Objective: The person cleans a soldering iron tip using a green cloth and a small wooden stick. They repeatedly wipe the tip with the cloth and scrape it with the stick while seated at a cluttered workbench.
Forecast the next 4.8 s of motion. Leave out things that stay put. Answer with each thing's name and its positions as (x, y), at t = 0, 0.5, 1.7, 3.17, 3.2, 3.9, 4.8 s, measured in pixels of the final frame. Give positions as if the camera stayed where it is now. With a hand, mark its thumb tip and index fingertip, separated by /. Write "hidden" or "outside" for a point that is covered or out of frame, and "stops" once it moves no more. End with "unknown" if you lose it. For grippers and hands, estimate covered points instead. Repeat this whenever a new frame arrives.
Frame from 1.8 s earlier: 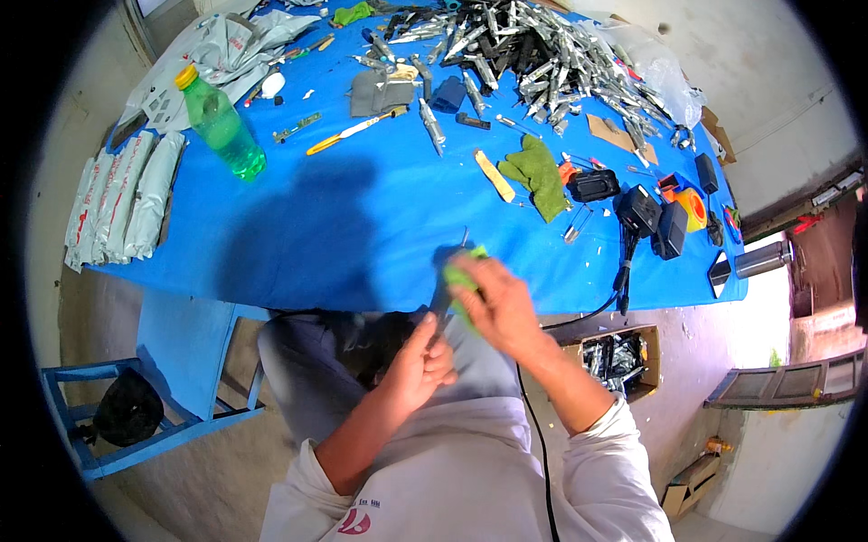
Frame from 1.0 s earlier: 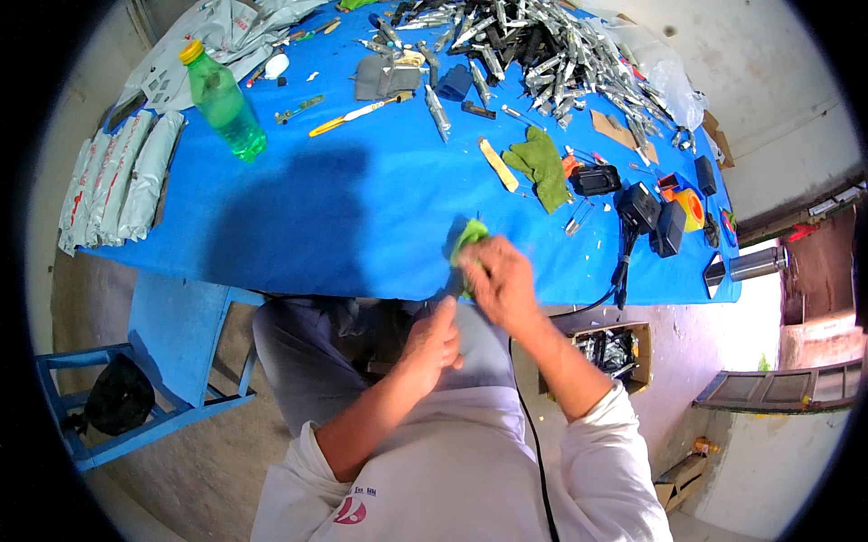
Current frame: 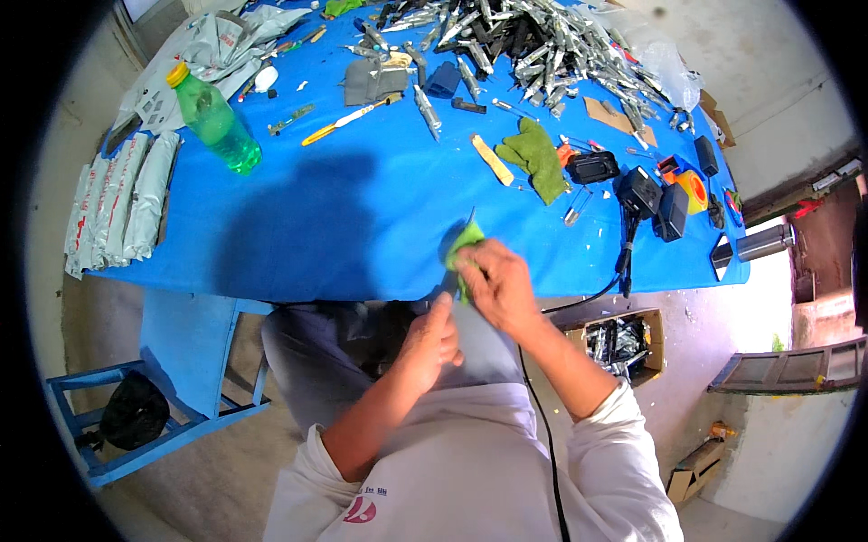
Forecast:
dark gray soldering iron: (452, 275) (450, 268) (442, 280) (425, 270) (425, 269) (435, 261) (437, 271)
small bright green cloth: (464, 249) (466, 244) (451, 264) (447, 239) (448, 238) (465, 238) (445, 249)
left hand: (444, 293)/(435, 335) (439, 289)/(425, 329) (438, 294)/(425, 334) (402, 290)/(415, 337) (401, 290)/(414, 338) (438, 305)/(437, 337) (442, 304)/(438, 336)
right hand: (460, 264)/(460, 257) (467, 237)/(471, 228) (450, 274)/(452, 266) (451, 234)/(450, 222) (448, 239)/(447, 225) (472, 224)/(469, 208) (437, 243)/(435, 232)

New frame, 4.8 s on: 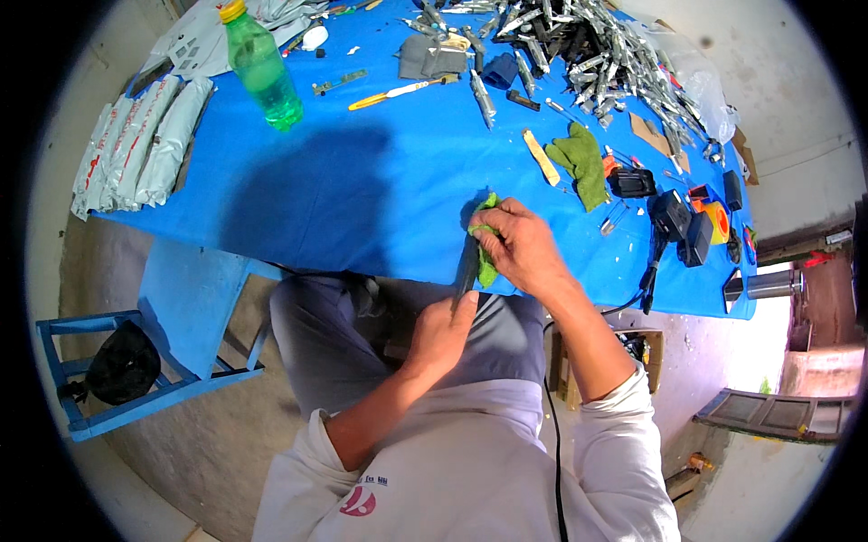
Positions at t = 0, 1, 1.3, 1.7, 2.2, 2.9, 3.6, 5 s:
dark gray soldering iron: (469, 260) (472, 257) (471, 264) (471, 261) (474, 276) (488, 274) (464, 269) (457, 261)
small bright green cloth: (484, 240) (498, 245) (485, 247) (485, 255) (486, 268) (510, 283) (493, 265) (462, 277)
left hand: (470, 294)/(460, 326) (470, 306)/(456, 326) (476, 308)/(461, 329) (469, 290)/(459, 328) (481, 303)/(458, 322) (480, 316)/(459, 335) (441, 276)/(442, 325) (436, 271)/(436, 314)
right hand: (477, 232)/(476, 221) (499, 223)/(497, 206) (487, 236)/(485, 223) (488, 232)/(486, 225) (487, 239)/(487, 233) (512, 232)/(512, 227) (497, 236)/(498, 228) (467, 256)/(470, 247)

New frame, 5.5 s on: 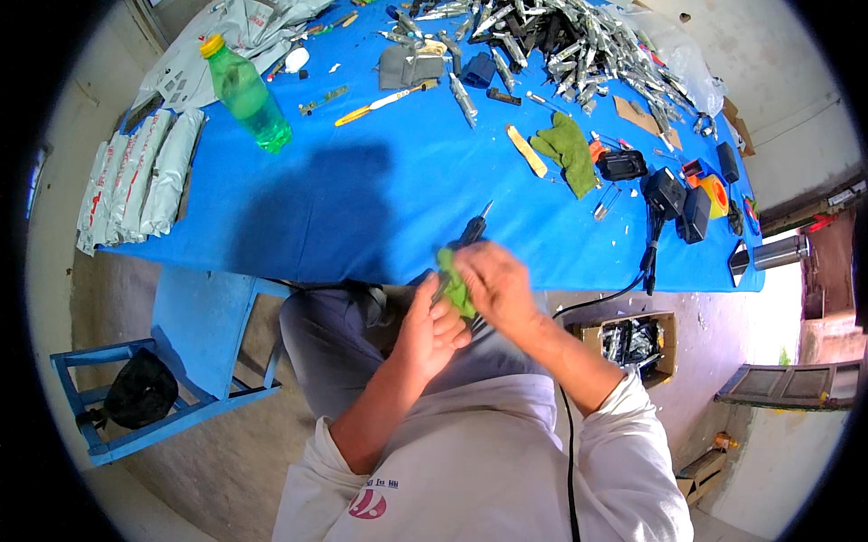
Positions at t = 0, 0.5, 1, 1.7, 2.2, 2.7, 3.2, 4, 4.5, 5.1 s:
small bright green cloth: (453, 285) (475, 262) (471, 269) (479, 237) (459, 269) (448, 266) (467, 226) (445, 243) (458, 243) (461, 248)
right hand: (461, 262)/(461, 254) (484, 227)/(487, 219) (475, 245)/(478, 240) (483, 219)/(481, 202) (465, 257)/(468, 248) (456, 271)/(455, 260) (475, 223)/(476, 211) (456, 254)/(456, 248) (467, 246)/(465, 241) (468, 252)/(466, 247)

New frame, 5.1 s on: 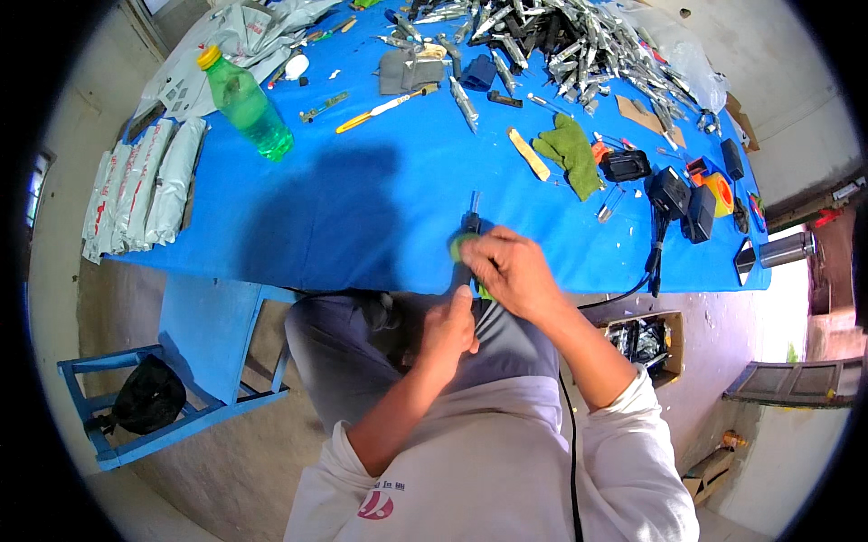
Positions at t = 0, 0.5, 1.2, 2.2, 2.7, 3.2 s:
dark gray soldering iron: (464, 267) (465, 260) (466, 256) (472, 247) (476, 247) (483, 265)
small bright green cloth: (464, 252) (469, 252) (483, 271) (461, 264) (492, 257) (504, 256)
left hand: (463, 285)/(456, 326) (442, 284)/(455, 328) (444, 279)/(454, 320) (482, 302)/(488, 329) (475, 305)/(468, 333) (406, 282)/(436, 323)
right hand: (471, 256)/(469, 251) (475, 246)/(472, 237) (477, 235)/(477, 228) (467, 285)/(466, 273) (512, 271)/(498, 250) (524, 287)/(513, 272)

